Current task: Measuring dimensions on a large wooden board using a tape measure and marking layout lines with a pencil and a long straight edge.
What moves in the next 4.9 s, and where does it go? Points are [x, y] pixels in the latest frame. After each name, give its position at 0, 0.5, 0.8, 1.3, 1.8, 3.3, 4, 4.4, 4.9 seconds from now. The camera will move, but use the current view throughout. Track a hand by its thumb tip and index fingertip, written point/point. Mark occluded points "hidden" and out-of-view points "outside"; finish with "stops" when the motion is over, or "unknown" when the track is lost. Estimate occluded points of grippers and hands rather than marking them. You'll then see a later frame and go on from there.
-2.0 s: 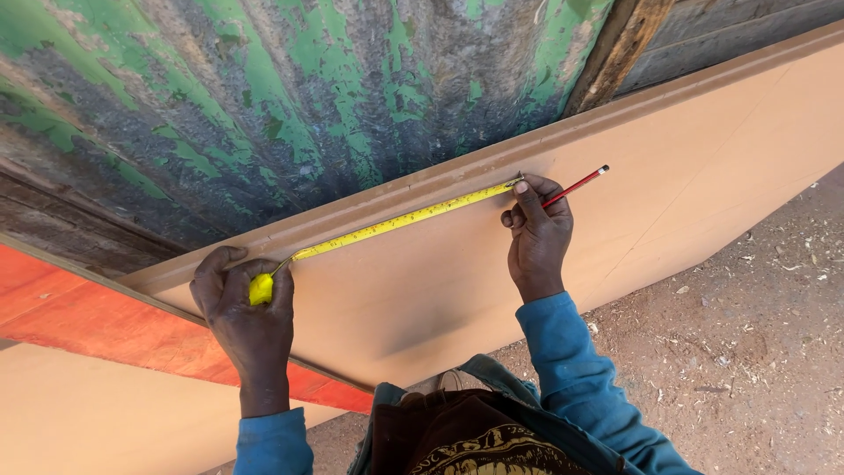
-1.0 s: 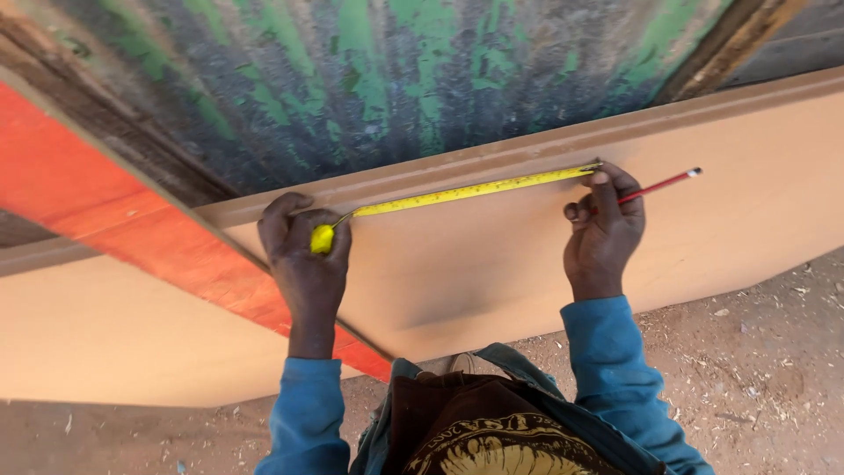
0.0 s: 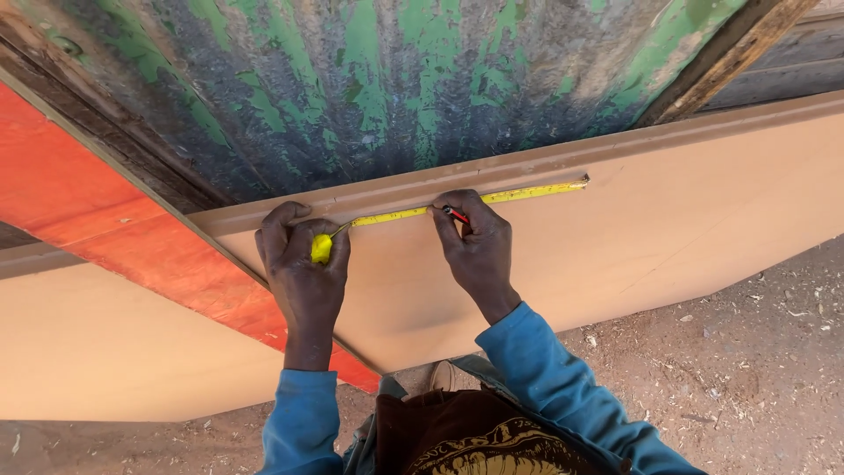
yellow tape measure: [320, 248] [289, 258] [281, 257] [279, 256] [276, 256] [280, 256] [277, 256] [272, 256] [271, 261]
red pencil: [456, 216] [465, 220] [467, 217] [468, 215] [447, 255] [356, 267] [356, 265] [352, 270] [421, 357]
left hand: [338, 228]/[333, 234] [306, 237]/[295, 240] [300, 234]/[287, 242] [295, 238]/[283, 244] [295, 239]/[280, 246] [293, 239]/[278, 244] [291, 240]/[278, 245] [288, 240]/[264, 234] [288, 248]/[272, 253]
right hand: [435, 209]/[437, 209] [433, 205]/[436, 206] [429, 204]/[436, 209] [429, 204]/[436, 207] [427, 236]/[395, 235] [321, 247]/[316, 243] [324, 247]/[316, 246] [318, 253]/[312, 249] [389, 355]/[383, 352]

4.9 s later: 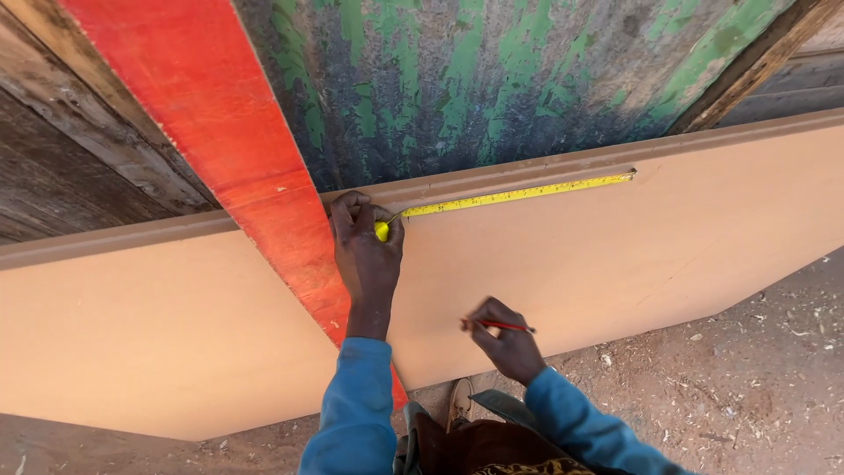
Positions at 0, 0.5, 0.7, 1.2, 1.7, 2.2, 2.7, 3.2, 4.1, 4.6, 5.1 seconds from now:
yellow tape measure: [381, 231] [386, 231] [387, 233] [392, 230] [391, 232] [389, 236] [397, 237] [411, 303] outside [427, 411] [420, 382]
red pencil: [500, 325] [567, 423] [576, 444] [603, 453] [633, 437] [661, 443] [670, 448] outside outside [515, 374] [498, 365]
left hand: [394, 221]/[385, 223] [393, 222]/[383, 226] [393, 221]/[387, 228] [403, 222]/[393, 228] [404, 222]/[396, 225] [401, 221]/[396, 226] [410, 228]/[408, 235] [425, 294]/[409, 272] outside [432, 400]/[431, 399] [422, 377]/[421, 377]
right hand: [469, 324]/[465, 321] [535, 414]/[530, 419] [544, 434]/[541, 437] [567, 440]/[566, 443] [603, 426]/[595, 428] [627, 428]/[620, 431] [637, 438]/[630, 439] outside outside [505, 372]/[504, 372] [490, 358]/[490, 363]

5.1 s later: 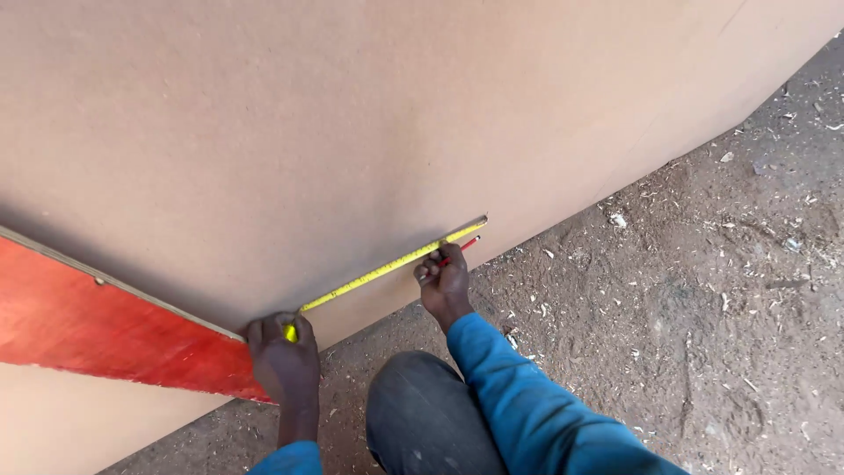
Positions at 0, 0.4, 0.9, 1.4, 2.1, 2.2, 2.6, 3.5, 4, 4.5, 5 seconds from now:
yellow tape measure: [291, 332] [290, 328] [281, 326] [279, 324] [279, 321] [279, 320] [280, 320] [280, 305] stops
red pencil: [459, 251] [460, 250] [461, 250] [462, 248] [461, 248] [460, 248] [459, 248] [439, 262] [351, 304] [342, 307] [343, 306]
left hand: [296, 320]/[292, 322] [293, 315]/[282, 318] [284, 311]/[276, 313] [282, 310]/[273, 314] [282, 309]/[274, 312] [283, 309]/[276, 311] [282, 309]/[272, 313] [282, 306]/[273, 309] stops
right hand: [440, 243]/[441, 251] [441, 237]/[443, 242] [444, 234]/[445, 241] [444, 235]/[443, 241] [445, 232]/[444, 241] [444, 231]/[444, 240] [444, 233]/[442, 240] [433, 254]/[416, 255] [319, 307]/[318, 297] [308, 302]/[302, 297] [309, 299]/[303, 294]

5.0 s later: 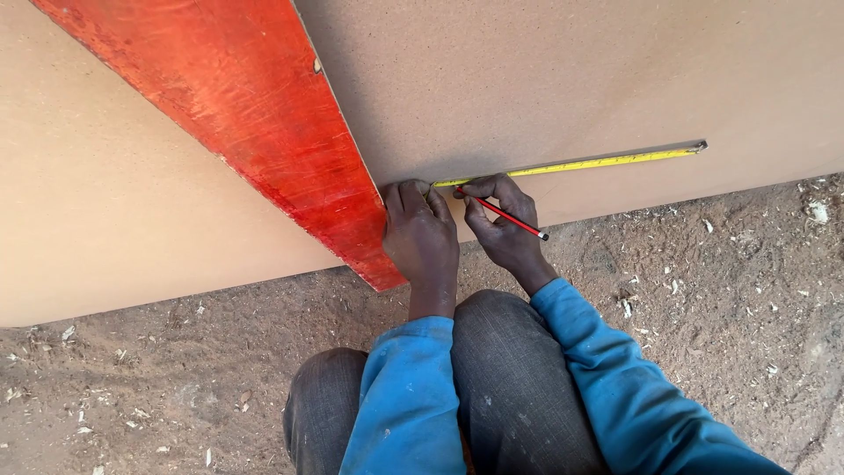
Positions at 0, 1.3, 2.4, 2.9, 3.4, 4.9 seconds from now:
yellow tape measure: [429, 190] [431, 209] hidden hidden hidden hidden
red pencil: [505, 215] [542, 244] hidden hidden hidden hidden
right hand: [467, 196]/[464, 188] [500, 242]/[497, 235] unknown

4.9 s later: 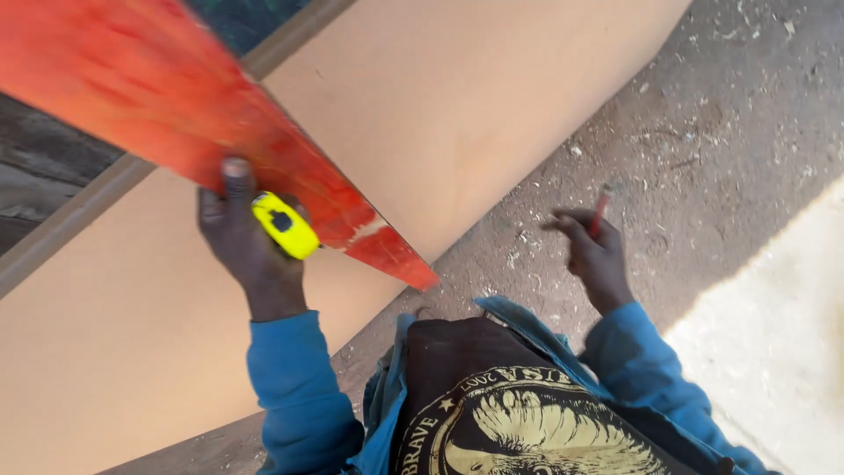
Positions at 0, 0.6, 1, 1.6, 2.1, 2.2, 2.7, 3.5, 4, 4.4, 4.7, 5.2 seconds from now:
yellow tape measure: [285, 226] [298, 173] [243, 170] [288, 167] [276, 168] [278, 169] [287, 150] [287, 153] stops
red pencil: [599, 214] [626, 284] [603, 247] [476, 176] [386, 213] [388, 218] [382, 211] [388, 213] [388, 213] [390, 214] [387, 215] [386, 220]
long red straight-edge plank: [231, 139] [251, 86] [190, 82] [244, 82] [213, 103] [220, 107] [240, 109] [245, 116] [242, 111] stops
left hand: [238, 155]/[233, 147] [251, 102]/[244, 91] [224, 99]/[180, 83] [284, 102]/[250, 88] [267, 109]/[233, 97] [262, 114]/[234, 107] [266, 105]/[255, 82] [263, 105]/[257, 93] [270, 102]/[260, 85] [275, 102]/[263, 82] [272, 102]/[261, 82] [270, 103]/[258, 92]
right hand: [564, 219]/[557, 212] [593, 281]/[583, 278] [577, 250]/[563, 256] [460, 192]/[454, 198] [388, 183]/[376, 213] [388, 183]/[374, 210] [392, 171]/[379, 189] [393, 171]/[383, 197] [395, 170]/[379, 192] [395, 170]/[378, 187] [393, 171]/[378, 193] [393, 175]/[375, 201]

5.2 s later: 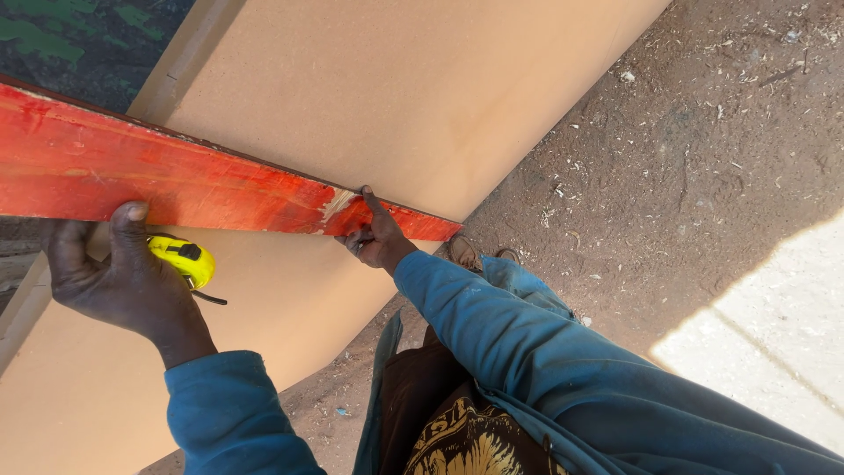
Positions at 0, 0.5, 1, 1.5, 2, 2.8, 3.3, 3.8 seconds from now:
red pencil: [364, 239] [364, 241] [407, 223] [450, 205] [443, 209] [407, 220] [405, 212] [404, 204]
long red straight-edge plank: [148, 175] [147, 181] [134, 168] [127, 168] [128, 167] [133, 166] [137, 165] [128, 160]
left hand: [139, 204]/[111, 203] [140, 206]/[113, 207] [133, 202]/[112, 210] [135, 195]/[93, 196] [137, 194]/[97, 195] [136, 191]/[96, 192] stops
right hand: [363, 189]/[353, 214] [363, 190]/[356, 218] [391, 203]/[378, 225] [443, 201]/[423, 213] [430, 205]/[415, 217] [394, 220]/[381, 233] [366, 212]/[356, 233] [403, 196]/[377, 210]

